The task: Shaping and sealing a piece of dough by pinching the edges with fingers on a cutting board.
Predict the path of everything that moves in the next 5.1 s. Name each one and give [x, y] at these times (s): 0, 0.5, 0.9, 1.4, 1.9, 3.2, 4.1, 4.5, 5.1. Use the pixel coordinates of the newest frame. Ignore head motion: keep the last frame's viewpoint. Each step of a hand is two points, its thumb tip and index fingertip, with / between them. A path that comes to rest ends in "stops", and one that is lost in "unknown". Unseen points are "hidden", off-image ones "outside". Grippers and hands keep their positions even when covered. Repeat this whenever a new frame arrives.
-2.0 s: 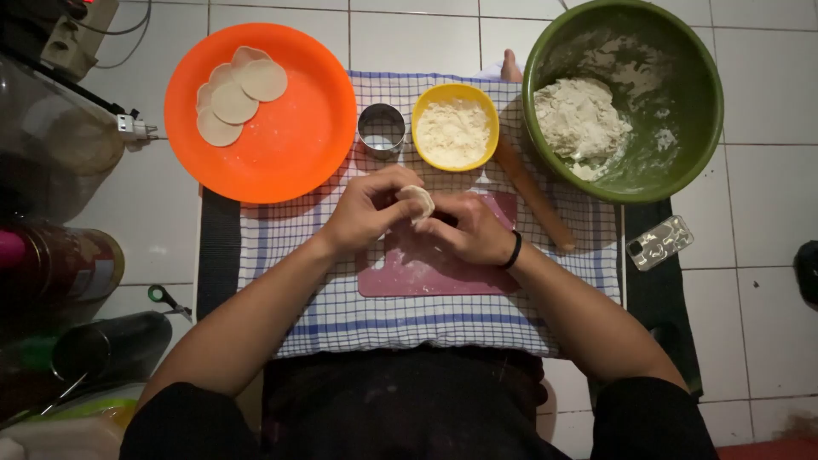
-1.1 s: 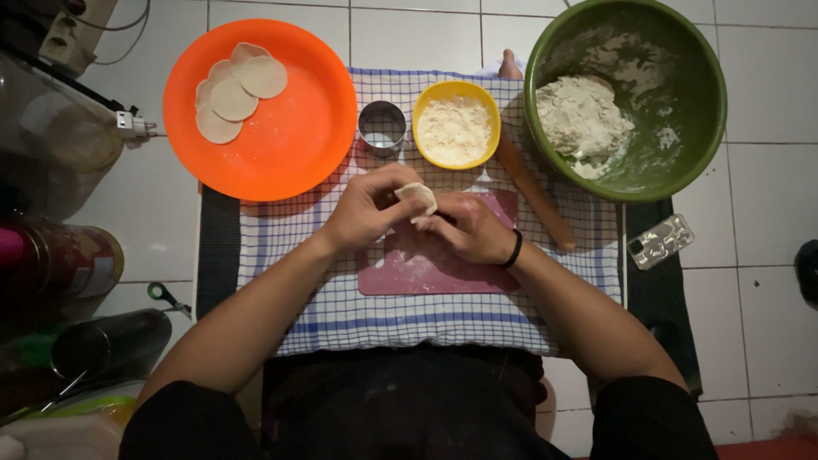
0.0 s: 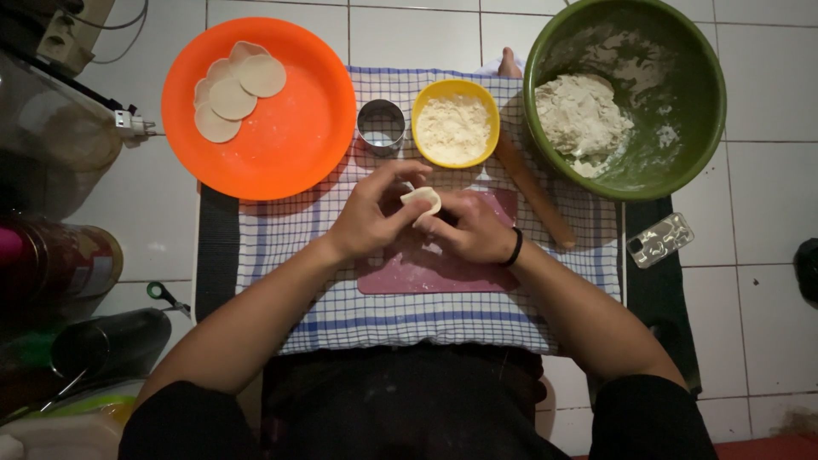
small round piece of dough: [424, 199] [429, 205] [422, 210] [427, 206] [427, 201] [424, 187] [422, 187] [417, 181] [422, 187]
left hand: [435, 206]/[434, 170] [425, 201]/[428, 197] [418, 196]/[421, 201] [418, 196]/[420, 200] [415, 189]/[419, 196] [420, 191]/[417, 179] [426, 195]/[420, 184] [427, 190]/[423, 174] [427, 192]/[422, 189]
right hand: [418, 224]/[432, 230] [421, 222]/[438, 234] [415, 232]/[421, 224] [415, 228]/[409, 202] [422, 219]/[414, 203] [440, 186]/[418, 189] [424, 198]/[424, 189] stops

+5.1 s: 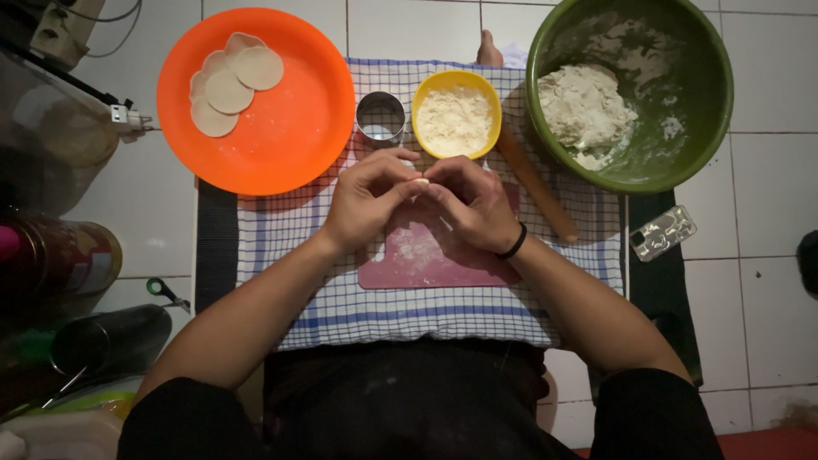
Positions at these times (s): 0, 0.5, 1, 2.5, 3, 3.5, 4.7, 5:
small round piece of dough: [421, 181] [417, 185] [422, 186] [423, 188] [428, 188] [425, 184] [421, 198] [420, 200]
left hand: [426, 186]/[421, 183] [428, 194]/[424, 177] [426, 191]/[424, 181] [428, 194]/[424, 185] [430, 197]/[423, 193] [425, 192]/[423, 181] [425, 197]/[424, 200] [416, 184]/[424, 188]
right hand: [425, 192]/[423, 177] [424, 193]/[424, 178] [425, 197]/[424, 181] [421, 199]/[426, 183] [429, 195]/[426, 179] [433, 184]/[430, 183] [423, 204]/[434, 227] [424, 201]/[440, 229]

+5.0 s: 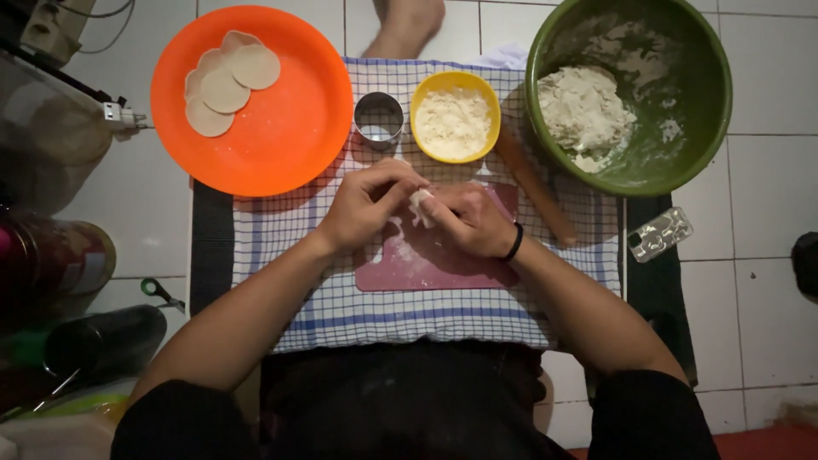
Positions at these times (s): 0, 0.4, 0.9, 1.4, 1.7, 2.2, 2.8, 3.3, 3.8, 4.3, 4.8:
small round piece of dough: [421, 201] [428, 198] [422, 199] [423, 199] [420, 198] [419, 194] [417, 191] [415, 194] [426, 180] [428, 195] [429, 187]
right hand: [425, 201]/[440, 230] [424, 200]/[443, 221] [415, 213]/[419, 215] [416, 215]/[435, 227] [413, 215]/[435, 225] [415, 214]/[425, 216] [412, 211]/[428, 224] [411, 219]/[429, 228] [424, 195]/[433, 212] [421, 207]/[440, 219] [419, 206]/[431, 210]

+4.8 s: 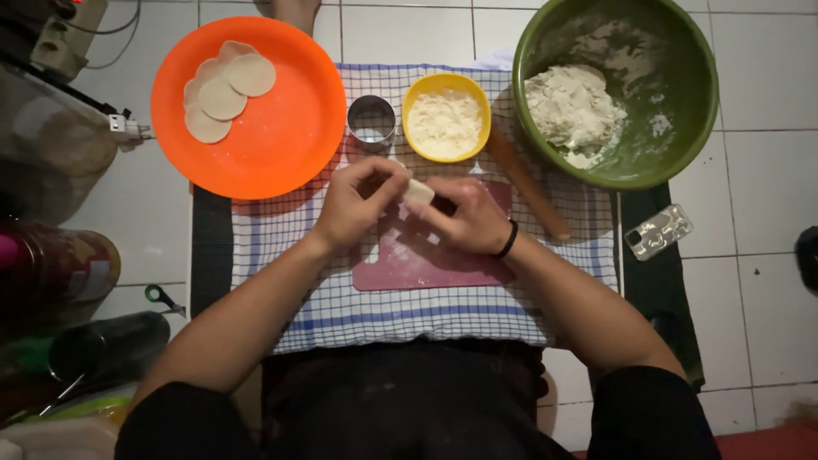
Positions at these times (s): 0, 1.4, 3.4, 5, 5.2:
left hand: [405, 179]/[408, 180] [413, 187]/[408, 172] [411, 196]/[410, 186] [413, 209]/[411, 198] [407, 203]/[407, 197]
right hand: [409, 210]/[422, 214] [413, 197]/[420, 204] outside/[620, 10] unknown

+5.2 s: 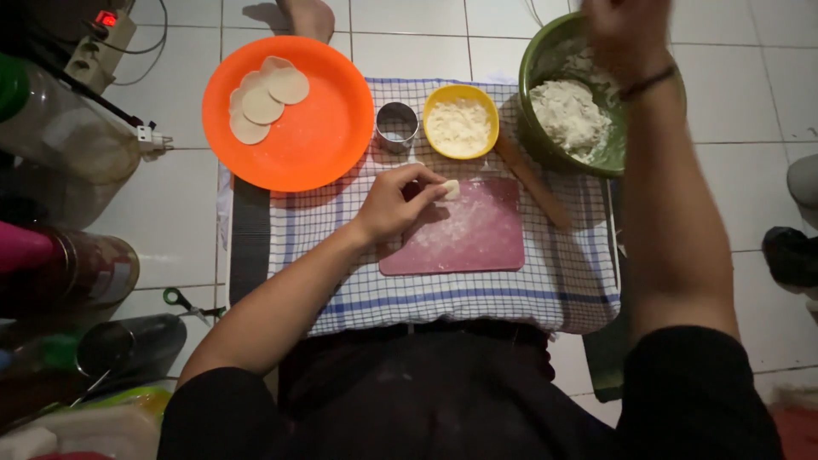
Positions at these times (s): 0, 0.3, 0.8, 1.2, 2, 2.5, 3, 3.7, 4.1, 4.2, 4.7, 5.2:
left hand: [445, 195]/[444, 190] [440, 179]/[440, 173] [448, 184]/[448, 177] [447, 188]/[447, 184] [447, 186]/[446, 182] [448, 186]/[449, 186] [446, 184]/[449, 174] [448, 198]/[447, 183] [451, 197]/[442, 193] stops
right hand: outside/[585, 28] [463, 177]/[484, 186] [448, 193]/[456, 204] [446, 207]/[456, 208] [445, 204]/[459, 212] [447, 201]/[452, 212] [447, 198]/[454, 209] [443, 210]/[461, 222] [439, 213]/[459, 223] [444, 206]/[458, 219] stops

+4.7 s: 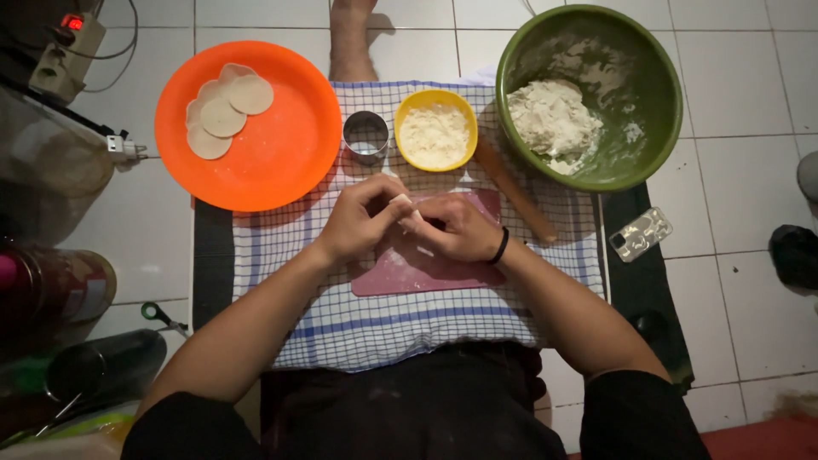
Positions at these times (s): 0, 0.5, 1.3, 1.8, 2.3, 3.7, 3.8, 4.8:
small round piece of dough: [403, 202] [417, 205] [420, 207] [415, 199] [416, 207] stops
left hand: [412, 205]/[411, 208] [406, 201]/[406, 209] [408, 203]/[411, 210] [403, 195]/[410, 202] [406, 203]/[406, 218] [411, 210]/[400, 235] [409, 210]/[399, 235] [409, 211]/[410, 212]

